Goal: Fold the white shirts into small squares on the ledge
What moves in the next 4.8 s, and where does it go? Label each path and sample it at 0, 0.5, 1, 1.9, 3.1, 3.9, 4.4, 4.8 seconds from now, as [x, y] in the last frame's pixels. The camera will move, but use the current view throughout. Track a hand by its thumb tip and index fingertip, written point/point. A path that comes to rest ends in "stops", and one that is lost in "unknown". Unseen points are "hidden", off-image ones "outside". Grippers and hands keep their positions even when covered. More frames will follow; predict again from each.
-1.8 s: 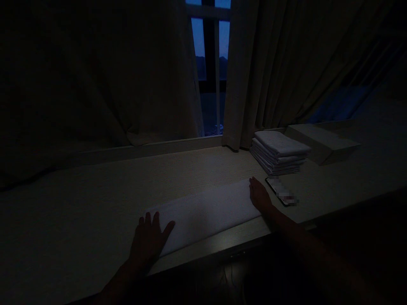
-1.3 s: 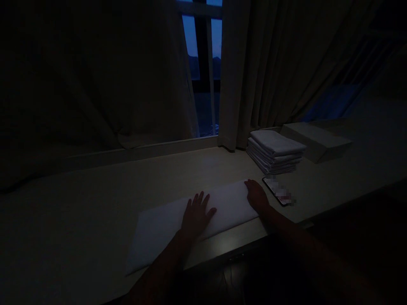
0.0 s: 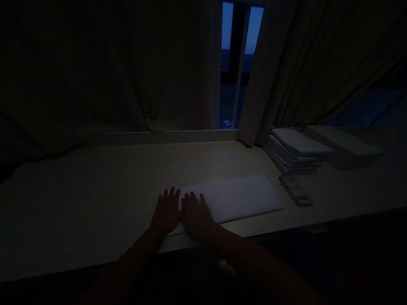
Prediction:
right hand: [184, 214]/[184, 198] [235, 204]/[232, 189] [255, 193]/[257, 181] [256, 193]/[258, 181] [254, 195]/[256, 182] [253, 193]/[255, 180] [251, 192]/[253, 179] [177, 215]/[181, 194]

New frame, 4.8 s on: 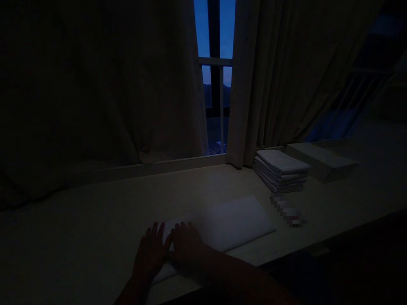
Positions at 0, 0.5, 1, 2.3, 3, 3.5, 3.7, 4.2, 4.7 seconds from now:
left hand: [167, 247]/[170, 234] [171, 240]/[167, 229] [174, 253]/[174, 232] [220, 240]/[221, 223] [180, 238]/[173, 224] [213, 225]/[208, 210] [220, 224]/[213, 210] stops
right hand: [167, 256]/[172, 229] [241, 213]/[240, 200] [243, 211]/[243, 198] [220, 238]/[217, 220] [245, 221]/[242, 207] unknown

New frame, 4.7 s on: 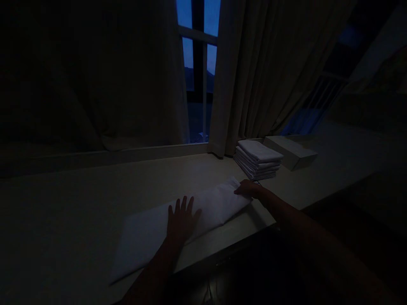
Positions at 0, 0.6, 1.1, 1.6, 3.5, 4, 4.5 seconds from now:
white folded shirt: [189, 220] [173, 226] hidden hidden hidden [155, 243] [151, 243]
left hand: [200, 212]/[193, 198] [194, 214]/[193, 201] [198, 226]/[197, 218] [202, 236]/[197, 212] unknown
right hand: [236, 193]/[239, 192] [189, 189]/[191, 182] unknown

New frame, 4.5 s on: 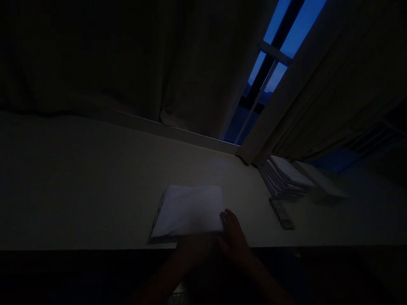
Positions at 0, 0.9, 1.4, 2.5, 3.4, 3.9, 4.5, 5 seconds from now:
white folded shirt: [190, 212] [199, 210] [197, 212] [196, 212] [195, 213] [195, 212] [190, 213] [194, 211]
right hand: [220, 235]/[223, 214] [227, 231]/[229, 217] [226, 232]/[226, 216] [229, 231]/[228, 220] [231, 231]/[228, 229] [227, 232]/[226, 225] [198, 205]/[206, 190] [203, 207]/[212, 192]

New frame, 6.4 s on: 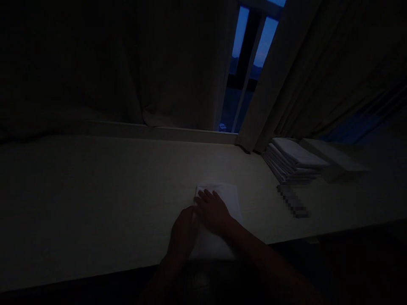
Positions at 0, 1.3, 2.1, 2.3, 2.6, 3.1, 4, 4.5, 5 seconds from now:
white folded shirt: [216, 220] [210, 213] [211, 213] [211, 213] [210, 214] [211, 213] [221, 210] stops
left hand: [198, 215]/[198, 208] [190, 238]/[184, 243] [189, 242]/[184, 239] [193, 240]/[191, 233] [197, 237]/[196, 233] [193, 234]/[192, 233] [209, 232]/[214, 216] [206, 235]/[211, 216] [212, 235]/[214, 214]
right hand: [195, 210]/[194, 200] [201, 187]/[200, 180] [202, 187]/[201, 179] [202, 187]/[201, 179] [201, 188]/[200, 180] [200, 188]/[200, 180] [196, 196]/[198, 182] [203, 218]/[205, 202] [220, 224]/[222, 207]

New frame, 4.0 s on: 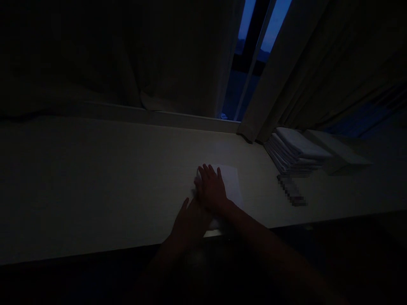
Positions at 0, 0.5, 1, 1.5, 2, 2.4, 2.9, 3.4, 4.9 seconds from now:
left hand: [209, 217]/[214, 202] [206, 219]/[211, 202] [212, 219]/[214, 200] [214, 222]/[213, 201] [215, 223]/[213, 200] [213, 210]/[212, 196] [217, 216]/[218, 195] [216, 213]/[218, 194] [213, 179]/[211, 166]
right hand: [197, 182]/[199, 169] [203, 204]/[206, 188] [220, 209]/[222, 194] [225, 223]/[228, 200] [224, 225]/[227, 199] [221, 224]/[221, 196] [203, 208]/[204, 188] [213, 205]/[213, 190] [209, 188]/[213, 174]

